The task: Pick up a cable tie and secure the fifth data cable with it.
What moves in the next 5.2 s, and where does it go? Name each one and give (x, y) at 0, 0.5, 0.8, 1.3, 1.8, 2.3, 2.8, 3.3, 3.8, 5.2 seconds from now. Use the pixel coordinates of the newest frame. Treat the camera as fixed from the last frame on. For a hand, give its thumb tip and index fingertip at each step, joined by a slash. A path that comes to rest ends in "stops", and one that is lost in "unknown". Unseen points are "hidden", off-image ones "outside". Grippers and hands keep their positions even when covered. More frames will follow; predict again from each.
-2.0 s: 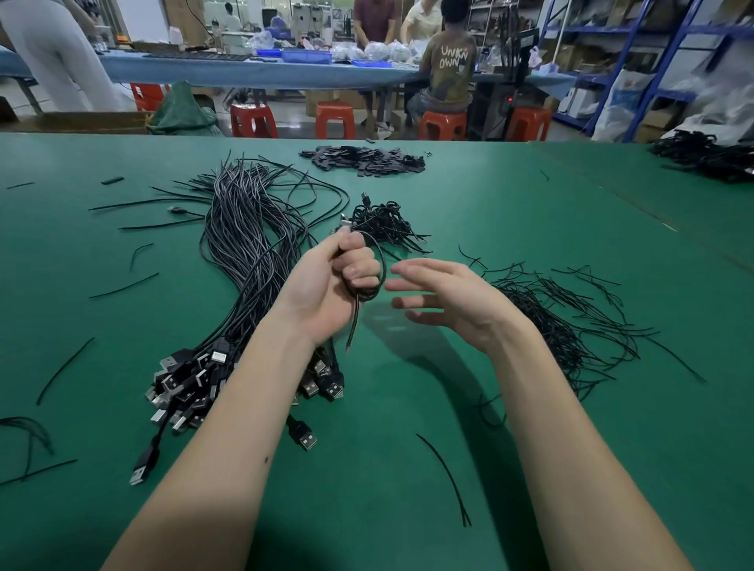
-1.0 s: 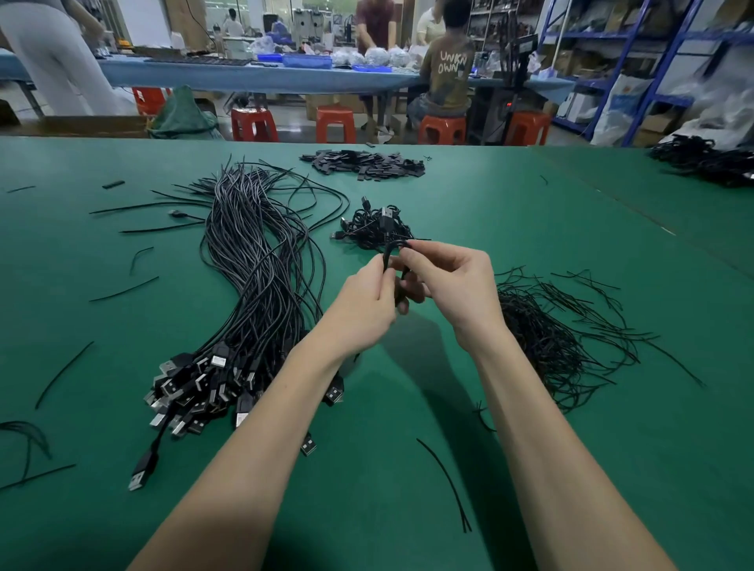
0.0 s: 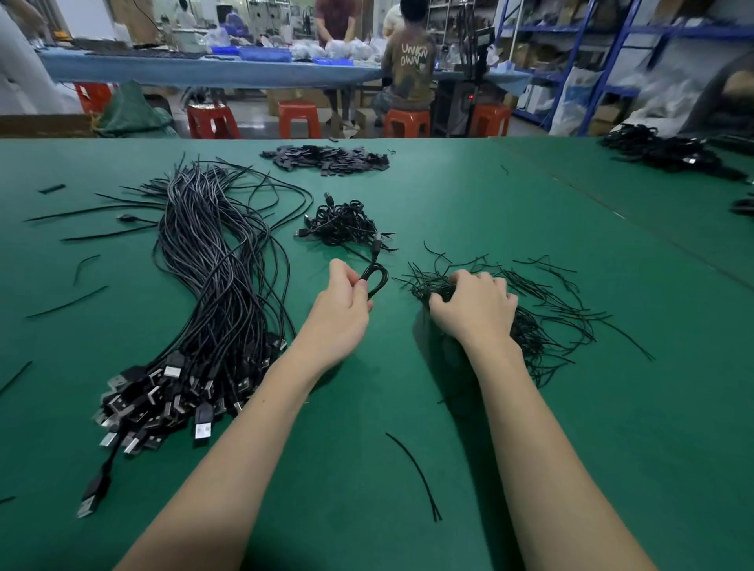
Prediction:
black USB data cable: (371, 279) (365, 279) (365, 280) (361, 277) (346, 274) (344, 271) (344, 271) (365, 273) (391, 317) (356, 272)
black twist tie: hidden hidden (421, 297) (420, 241) (344, 266) (344, 267) (345, 267) (370, 280) (391, 311) (361, 264)
left hand: (361, 274)/(358, 287) (354, 272)/(352, 285) (354, 273)/(351, 286) (349, 272)/(348, 283) (341, 269)/(340, 273) (345, 268)/(333, 273) (331, 259)/(329, 271) (361, 265)/(350, 278) (384, 316)/(381, 320) (358, 262)/(356, 260)
right hand: (436, 291)/(452, 280) (421, 288)/(421, 290) (417, 291)/(415, 291) (419, 242)/(414, 242) (351, 268)/(348, 265) (353, 265)/(352, 268) (354, 264)/(351, 263) (378, 285)/(374, 285) (390, 300)/(388, 298) (364, 263)/(368, 268)

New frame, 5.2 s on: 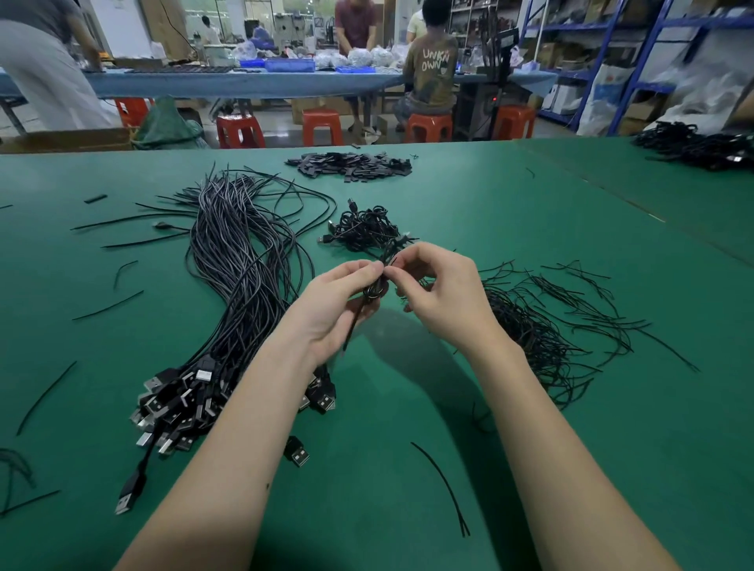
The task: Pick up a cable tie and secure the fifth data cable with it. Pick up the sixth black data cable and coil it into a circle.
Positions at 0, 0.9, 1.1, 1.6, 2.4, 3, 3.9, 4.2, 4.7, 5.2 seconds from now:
black USB data cable: (381, 278) (371, 270) (372, 264) (363, 277) (362, 279) (360, 275) (362, 222) (365, 218) hidden hidden
black twist tie: (385, 270) (376, 266) (378, 267) (370, 273) (370, 279) (372, 278) hidden hidden hidden hidden
left hand: (383, 268)/(380, 266) (375, 267)/(364, 263) (375, 267)/(364, 261) (368, 274)/(361, 271) (365, 273)/(357, 270) (365, 276)/(356, 269) (364, 223)/(365, 214) (363, 215)/(359, 207) (351, 273)/(363, 306) (339, 268)/(356, 295)
right hand: (389, 269)/(392, 274) (382, 268)/(386, 273) (381, 269)/(383, 282) (377, 269)/(381, 284) (373, 287)/(372, 287) (373, 283)/(377, 289) (397, 276)/(392, 312) (396, 278)/(393, 313) (382, 292)/(386, 319) (344, 361)/(334, 357)

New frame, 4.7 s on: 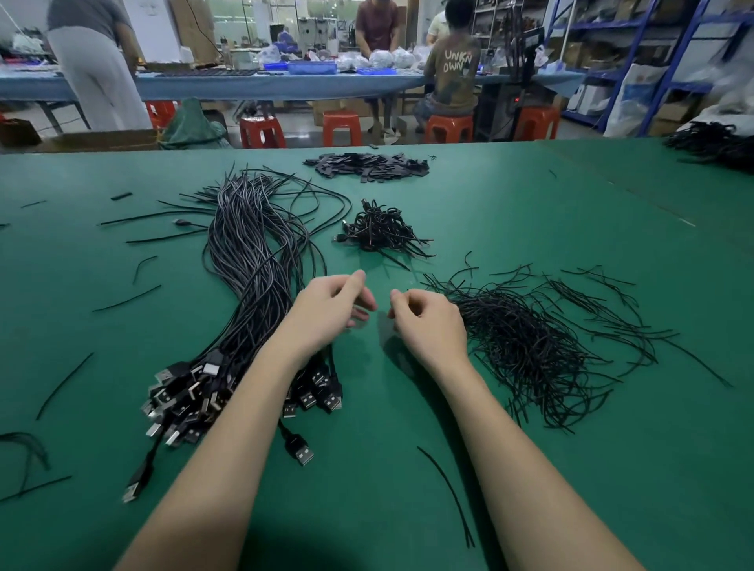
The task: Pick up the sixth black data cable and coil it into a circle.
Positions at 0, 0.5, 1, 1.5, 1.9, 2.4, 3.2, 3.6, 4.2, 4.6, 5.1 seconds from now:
black USB data cable: hidden (344, 369) (390, 295) (366, 300) (376, 323) (382, 291) (381, 290) (347, 274) (364, 300) (350, 275) (352, 270)
left hand: (362, 271)/(373, 305) (350, 266)/(366, 294) (356, 246)/(391, 272) (339, 241)/(349, 255) (372, 244)/(358, 267) (358, 252)/(380, 269) (378, 271)/(396, 302) (335, 232)/(375, 234) (379, 273)/(394, 306) (336, 244)/(371, 241) (340, 235)/(357, 250)
right hand: (393, 291)/(396, 319) (351, 360)/(342, 355) (391, 259)/(396, 279) (362, 310)/(363, 338) (399, 328)/(400, 324) (384, 263)/(398, 292) (403, 258)/(411, 245) (355, 308)/(356, 297) (421, 285)/(417, 267) (372, 316)/(357, 313) (374, 325)/(364, 326)

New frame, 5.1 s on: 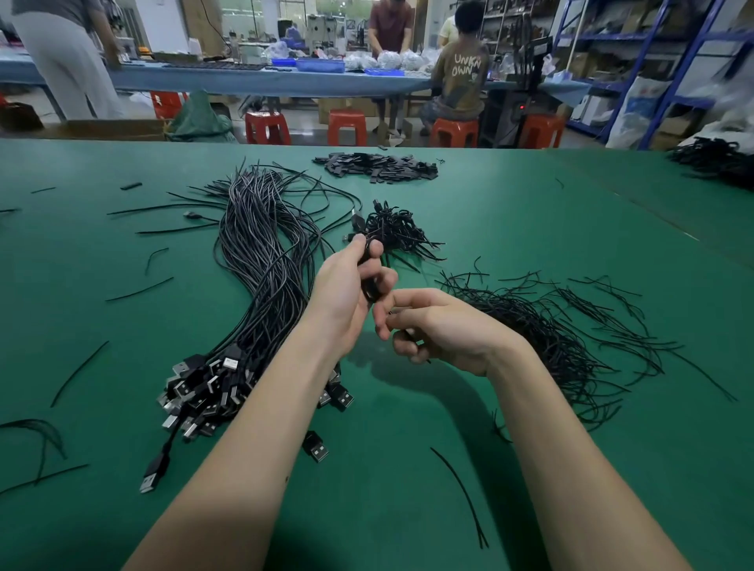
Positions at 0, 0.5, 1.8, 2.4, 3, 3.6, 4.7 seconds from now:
black USB data cable: (370, 271) (392, 285) (420, 287) (404, 296) (395, 293) (395, 291) (408, 292)
black twist tie: hidden hidden hidden hidden (438, 315) (465, 270) (402, 291)
left hand: (359, 236)/(377, 252) (374, 243)/(387, 276) (401, 289)/(404, 292) (391, 303)/(395, 303) (382, 300)/(385, 296) (382, 299)/(384, 296) (396, 293)/(397, 299)
right hand: (389, 326)/(381, 326) (403, 269)/(402, 269) (436, 262)/(436, 278) (457, 327)/(452, 326) (454, 318)/(451, 320) (464, 287)/(460, 284) (410, 294)/(409, 295)

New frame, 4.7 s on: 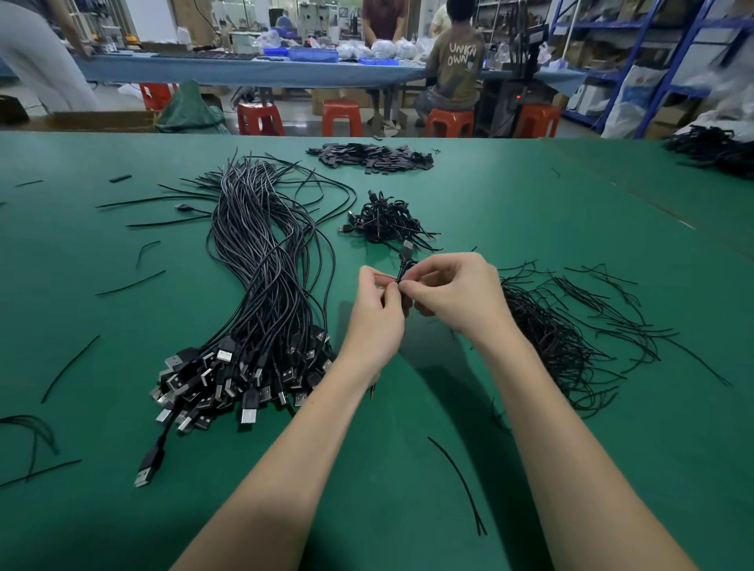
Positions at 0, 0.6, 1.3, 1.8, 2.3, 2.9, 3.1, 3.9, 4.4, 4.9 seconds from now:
black USB data cable: (404, 283) (396, 275) (429, 317) (405, 290) (400, 283) (405, 271) (419, 264) (392, 274) (395, 277) (382, 282)
black twist tie: (397, 281) (402, 283) (436, 302) (419, 284) (413, 269) (414, 261) (425, 271) (403, 265) (405, 266) (396, 274)
left hand: (392, 283)/(393, 289) (385, 267)/(382, 282) (433, 319)/(427, 324) (418, 288)/(417, 281) (412, 286)/(411, 277) (410, 263)/(404, 246) (417, 272)/(412, 261) (397, 264)/(390, 260) (396, 262)/(393, 260) (388, 268)/(386, 268)
right hand: (406, 284)/(404, 285) (414, 291)/(416, 284) (434, 296)/(451, 277) (416, 287)/(423, 289) (414, 272)/(415, 279) (414, 267)/(417, 268) (417, 278)/(418, 280) (410, 266)/(413, 258) (409, 272)/(407, 275) (405, 296)/(404, 274)

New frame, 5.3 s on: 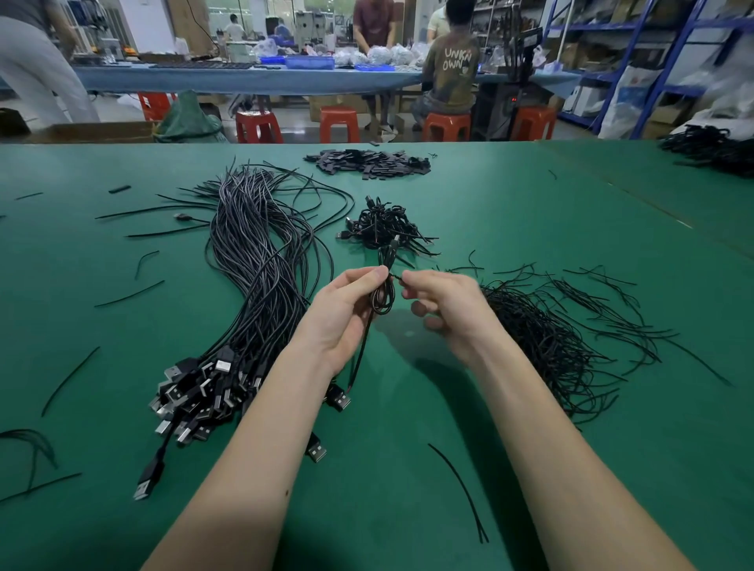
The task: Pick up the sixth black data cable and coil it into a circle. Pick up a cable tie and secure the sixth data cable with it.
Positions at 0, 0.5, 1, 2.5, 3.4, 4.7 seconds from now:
black USB data cable: (384, 284) (375, 284) (385, 279) (419, 244) (425, 241) (425, 241)
left hand: (388, 272)/(381, 269) (380, 271)/(378, 272) (384, 265)/(380, 265) (382, 283)/(391, 292) (333, 247)/(349, 269) (343, 341)/(366, 316)
right hand: (401, 279)/(404, 286) (399, 278)/(404, 273) (396, 276)/(393, 276) (395, 251)/(396, 244) (336, 369)/(321, 349) (410, 320)/(416, 313)

